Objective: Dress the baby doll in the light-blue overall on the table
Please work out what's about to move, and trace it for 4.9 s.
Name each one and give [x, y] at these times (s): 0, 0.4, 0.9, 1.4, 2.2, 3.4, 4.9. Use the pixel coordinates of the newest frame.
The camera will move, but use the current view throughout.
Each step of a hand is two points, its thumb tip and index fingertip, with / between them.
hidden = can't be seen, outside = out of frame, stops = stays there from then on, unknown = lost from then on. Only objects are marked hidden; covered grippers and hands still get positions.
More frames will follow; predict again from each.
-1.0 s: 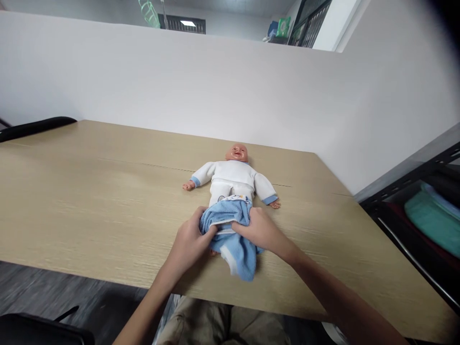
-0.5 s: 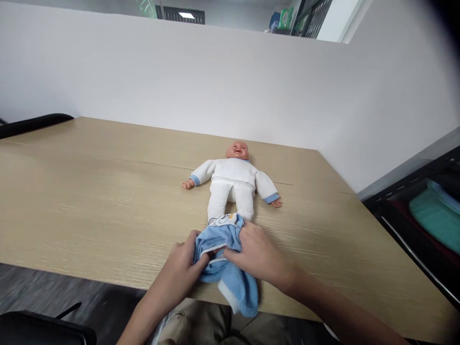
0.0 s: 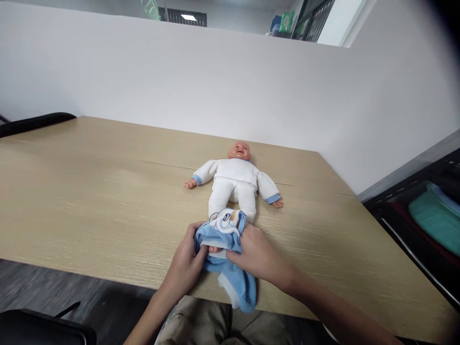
light-blue overall: [226, 253] [229, 226] [236, 230] [237, 237] [242, 238] [248, 228] [250, 227]
left hand: [208, 239]/[208, 227] [209, 216]/[212, 214] [213, 209]/[213, 197] [243, 226]/[239, 213] [250, 231]/[257, 234] [248, 229]/[250, 234] [253, 233]/[256, 228]
right hand: [219, 250]/[213, 237] [226, 230]/[224, 216] [254, 225]/[245, 210] [249, 238]/[244, 226] [261, 249]/[252, 241] [271, 233]/[252, 233] [262, 227]/[257, 213]

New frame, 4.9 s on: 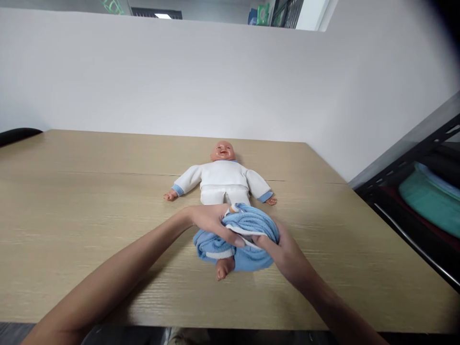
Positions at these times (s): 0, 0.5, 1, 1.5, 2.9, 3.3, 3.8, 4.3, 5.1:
light-blue overall: [239, 238] [252, 264] [246, 267] [242, 251] [224, 231] [226, 233] [226, 226] stops
left hand: [240, 246]/[245, 239] [238, 261]/[244, 246] [232, 259]/[233, 238] [227, 258]/[240, 231] [204, 207]/[203, 211] [201, 241]/[202, 229] [200, 210]/[198, 212] [200, 205]/[202, 208] [197, 201]/[200, 203]
right hand: [251, 236]/[246, 219] [259, 277]/[261, 267] [256, 269]/[254, 253] [249, 260]/[257, 239] [248, 213]/[248, 213] [251, 210]/[248, 208] [249, 207]/[246, 205] [248, 208]/[246, 207] [252, 207]/[251, 207]

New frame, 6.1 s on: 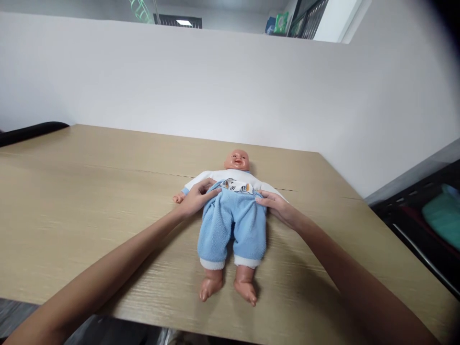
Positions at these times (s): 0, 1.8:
right hand: [254, 199]/[247, 197] [257, 204]/[259, 210]

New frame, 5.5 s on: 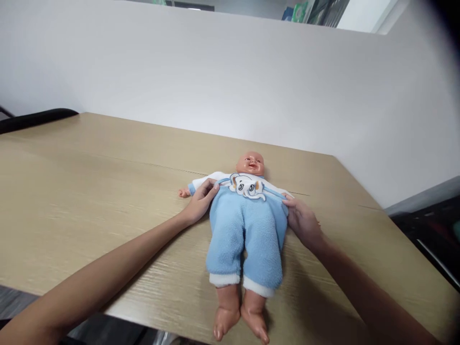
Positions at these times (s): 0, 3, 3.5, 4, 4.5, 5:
left hand: [222, 185]/[219, 191] [224, 166]/[224, 167] [235, 162]/[235, 163] [234, 169]/[231, 168] [220, 197]/[218, 194] [212, 185]/[219, 185]

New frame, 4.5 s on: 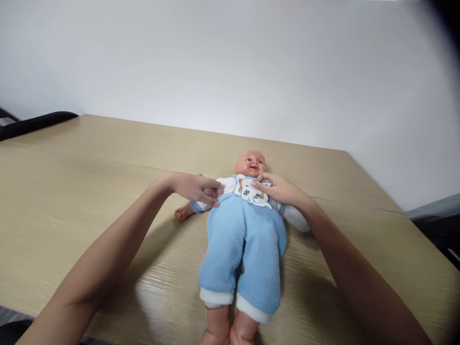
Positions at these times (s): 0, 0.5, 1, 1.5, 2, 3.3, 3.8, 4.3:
left hand: [219, 206]/[217, 201] [211, 190]/[219, 191] [281, 201]/[280, 193] [283, 202]/[281, 197] [283, 210]/[284, 206] [276, 187]/[277, 184] [270, 181]/[271, 175] [266, 183]/[271, 179]

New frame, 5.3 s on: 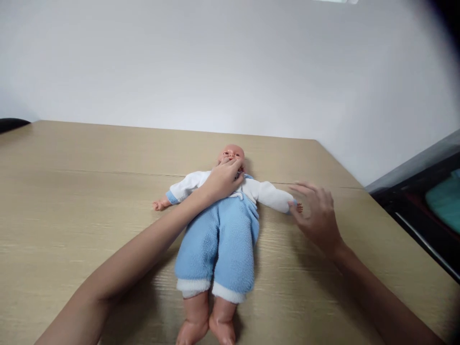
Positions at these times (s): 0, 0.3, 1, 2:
left hand: [241, 174]/[244, 173] [251, 181]/[252, 181] [260, 197]/[257, 195] [263, 200]/[273, 186]
right hand: [288, 202]/[288, 190] [255, 215]/[253, 207] [256, 206]/[261, 210] [276, 208]/[286, 188]

